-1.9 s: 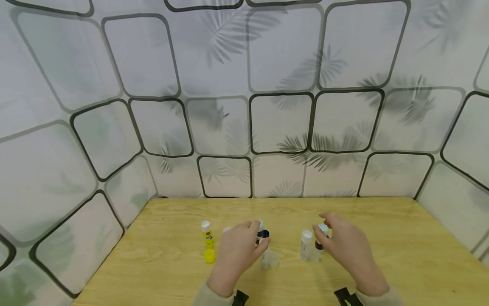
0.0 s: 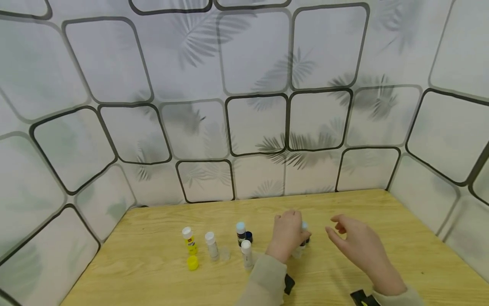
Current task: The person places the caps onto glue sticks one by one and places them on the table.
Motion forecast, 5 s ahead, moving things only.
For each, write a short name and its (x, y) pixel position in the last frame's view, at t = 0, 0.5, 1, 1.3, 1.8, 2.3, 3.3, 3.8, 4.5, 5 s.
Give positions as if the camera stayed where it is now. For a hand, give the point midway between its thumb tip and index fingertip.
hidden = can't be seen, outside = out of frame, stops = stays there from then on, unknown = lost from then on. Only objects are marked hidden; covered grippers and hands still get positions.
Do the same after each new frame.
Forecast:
dark blue glue stick: (305, 233) (305, 233) (307, 232) (306, 222) (288, 221) (258, 227) (249, 230) stops
dark blue cap: (308, 240) (308, 240) (308, 240) (308, 240) (308, 240) (308, 240) (308, 240) (304, 234) (304, 238) (306, 229)
left hand: (305, 228) (305, 232) (306, 232) (306, 222) (292, 219) (264, 227) (253, 230) stops
right hand: (327, 224) (324, 225) (325, 225) (324, 224) (319, 224) (305, 213) (304, 214) (303, 229) (303, 239) (305, 230)

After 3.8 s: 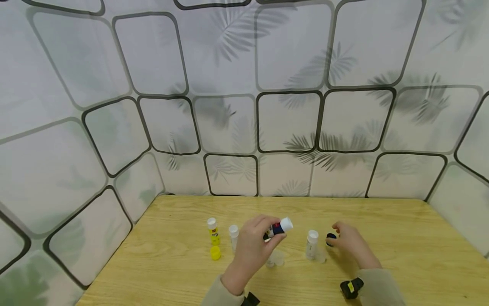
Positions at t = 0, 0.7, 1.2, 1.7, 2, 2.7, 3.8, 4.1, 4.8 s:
dark blue glue stick: (279, 229) (279, 229) (279, 230) (280, 230) (280, 230) (282, 232) (288, 237) (289, 237) (289, 241)
dark blue cap: (331, 239) (331, 243) (333, 233) (334, 220) (329, 221) (314, 227) (309, 233) (310, 233) (308, 237)
left hand: (284, 229) (281, 229) (282, 231) (283, 232) (283, 231) (285, 232) (290, 238) (291, 240) (294, 243)
right hand: (329, 233) (329, 243) (332, 234) (329, 221) (323, 221) (311, 229) (303, 235) stops

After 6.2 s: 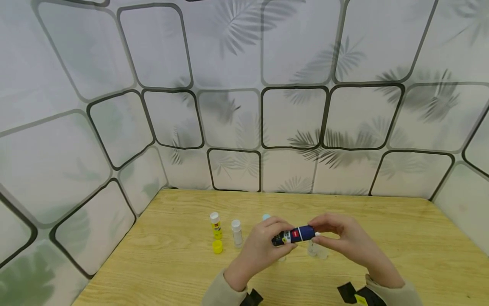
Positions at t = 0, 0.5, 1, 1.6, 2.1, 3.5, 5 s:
dark blue glue stick: (289, 236) (289, 237) (288, 237) (286, 234) (289, 235) (286, 233) (348, 223)
dark blue cap: (307, 233) (307, 233) (306, 232) (303, 228) (298, 225) (294, 222) (358, 211)
left hand: (296, 239) (296, 239) (295, 238) (293, 235) (295, 235) (290, 231) (291, 230)
right hand: (310, 231) (310, 231) (309, 231) (305, 226) (300, 222) (289, 224) (354, 214)

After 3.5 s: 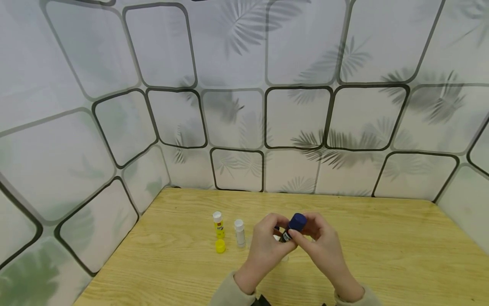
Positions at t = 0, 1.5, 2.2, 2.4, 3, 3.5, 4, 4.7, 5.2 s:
dark blue glue stick: (290, 233) (351, 224) (356, 227) (357, 229) (356, 236) stops
dark blue cap: (298, 222) (362, 212) (363, 216) (363, 218) (360, 223) stops
left hand: (294, 231) (295, 230) (294, 230) (294, 230) (295, 230) (296, 231) (297, 231) (301, 232) (315, 226)
right hand: (293, 224) (357, 215) (360, 217) (360, 218) (357, 225) (358, 225) stops

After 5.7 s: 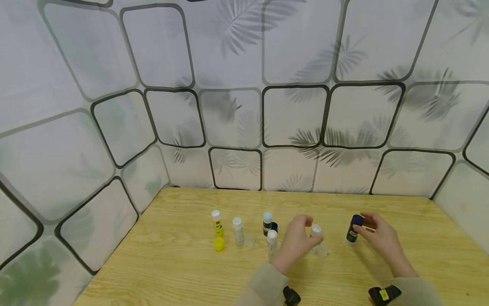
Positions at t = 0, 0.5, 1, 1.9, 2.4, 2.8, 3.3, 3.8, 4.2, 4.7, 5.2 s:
white glue stick: (315, 238) (315, 237) (315, 236) (297, 233) (285, 228) (280, 223) (277, 221) (275, 220) (277, 219) (279, 222) (279, 224)
left hand: (317, 228) (318, 236) (317, 236) (301, 233) (288, 228) (285, 223) (281, 220) (280, 219) (280, 221) (282, 224) (283, 225)
right hand: (355, 219) (355, 219) (355, 219) (356, 217) (358, 214) (356, 208) (338, 203) (329, 213) (322, 231) (321, 247) (322, 250)

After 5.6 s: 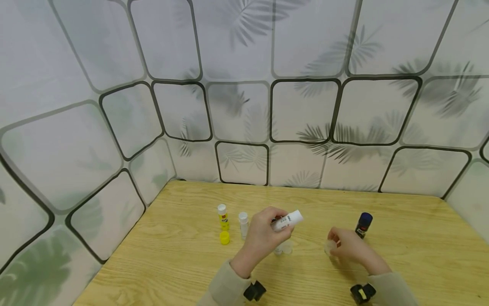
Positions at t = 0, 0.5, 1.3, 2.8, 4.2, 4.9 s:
white glue stick: (288, 221) (288, 221) (290, 222) (303, 237) hidden (304, 237)
clear plastic cap: (331, 246) (330, 241) (326, 233) (323, 236) (317, 237) (315, 234)
left hand: (291, 222) (291, 222) (292, 224) (305, 238) unknown
right hand: (329, 246) (329, 242) (321, 232) (317, 236) (316, 237) (319, 232)

